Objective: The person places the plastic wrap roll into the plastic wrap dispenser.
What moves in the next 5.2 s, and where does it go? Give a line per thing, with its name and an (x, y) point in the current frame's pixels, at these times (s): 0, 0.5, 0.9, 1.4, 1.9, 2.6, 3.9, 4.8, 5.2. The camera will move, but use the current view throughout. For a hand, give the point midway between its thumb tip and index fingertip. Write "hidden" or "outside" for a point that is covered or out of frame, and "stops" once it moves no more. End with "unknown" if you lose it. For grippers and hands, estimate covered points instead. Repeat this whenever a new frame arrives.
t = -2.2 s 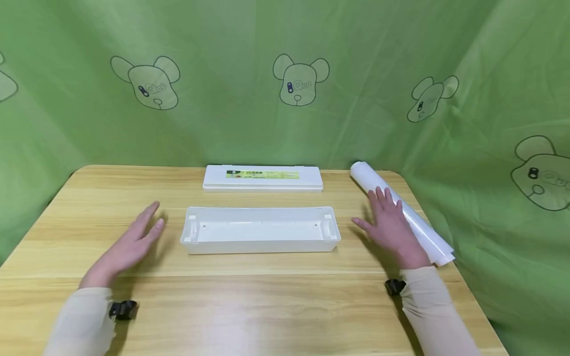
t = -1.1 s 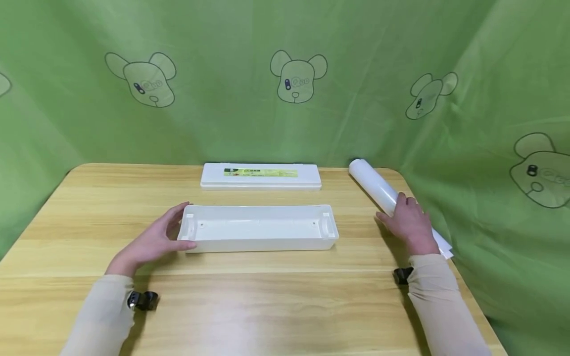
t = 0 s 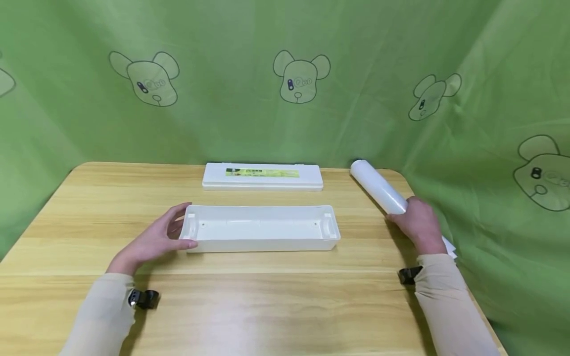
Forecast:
plastic wrap roll: (398, 205) (401, 206) (400, 206) (396, 205) (388, 201) (376, 200) (360, 197) (347, 200) (340, 202)
right hand: (408, 212) (413, 212) (411, 210) (406, 208) (399, 203) (388, 203) (373, 200) (360, 202) (354, 205)

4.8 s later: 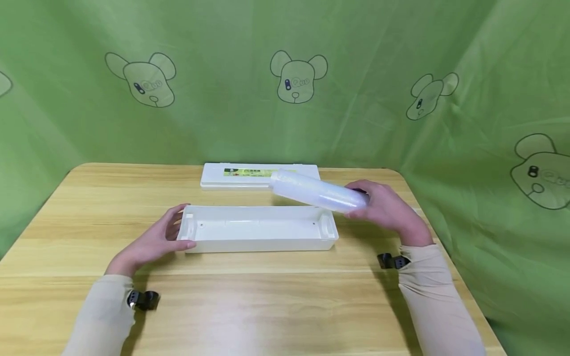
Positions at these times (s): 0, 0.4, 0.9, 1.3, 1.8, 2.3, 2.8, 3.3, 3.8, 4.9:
plastic wrap roll: (345, 200) (338, 202) (332, 202) (327, 204) (323, 205) (316, 206) (310, 209) (302, 211) (295, 213) (280, 213)
right hand: (358, 202) (352, 204) (346, 204) (343, 205) (340, 207) (335, 209) (327, 210) (320, 212) (314, 213) (300, 212)

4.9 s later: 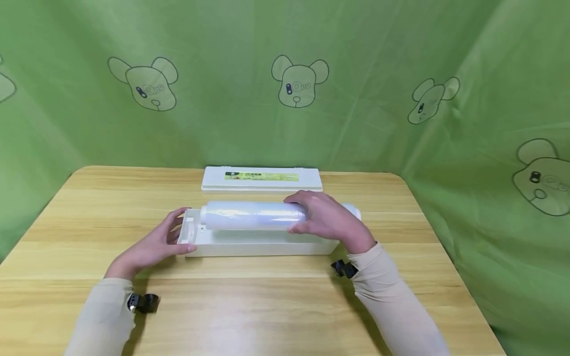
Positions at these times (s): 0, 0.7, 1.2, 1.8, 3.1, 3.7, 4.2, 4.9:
plastic wrap roll: (281, 217) (273, 218) (269, 219) (264, 220) (259, 228) stops
right hand: (301, 215) (294, 217) (290, 218) (285, 218) (281, 226) stops

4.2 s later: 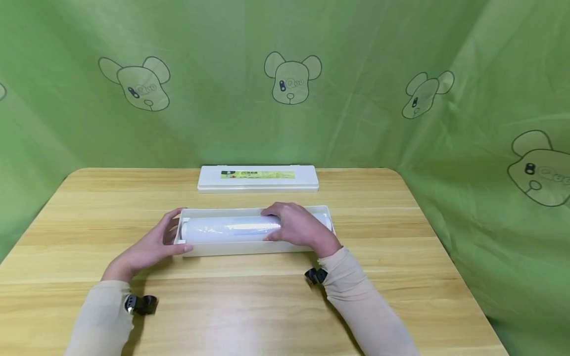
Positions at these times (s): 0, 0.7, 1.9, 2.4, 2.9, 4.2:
right hand: (277, 226) (277, 226) (301, 200) (319, 187) (326, 179) (326, 177)

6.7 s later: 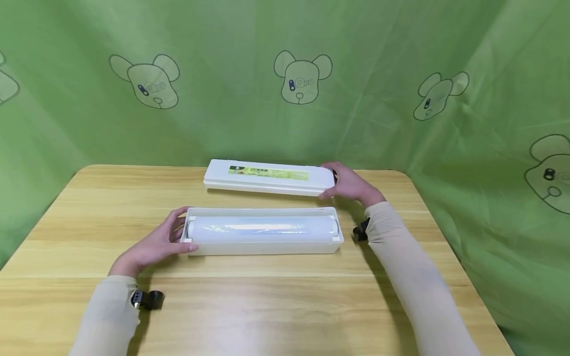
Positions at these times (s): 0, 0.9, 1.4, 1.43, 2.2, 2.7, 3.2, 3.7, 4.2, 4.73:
white dispenser lid with label: (269, 176) (273, 176) (272, 178) (271, 178) (270, 182) (270, 184) (268, 184) (267, 187) stops

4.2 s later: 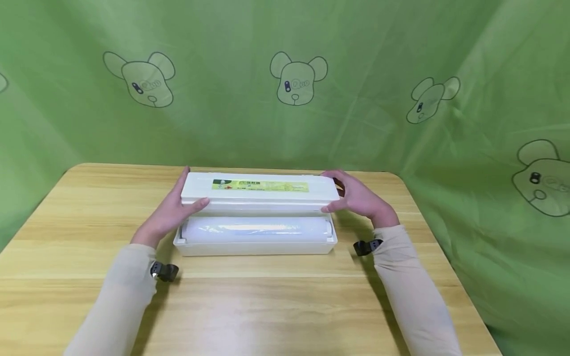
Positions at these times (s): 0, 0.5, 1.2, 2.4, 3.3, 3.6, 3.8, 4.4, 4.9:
white dispenser lid with label: (260, 189) (259, 190) (258, 195) (258, 213) (257, 219) stops
left hand: (213, 181) (211, 183) (209, 192) (210, 209) (210, 218) (210, 219) (210, 218) (205, 224) (204, 224)
right hand: (335, 191) (334, 192) (334, 196) (335, 214) (334, 220) (333, 220) (334, 220) (337, 223) (337, 225)

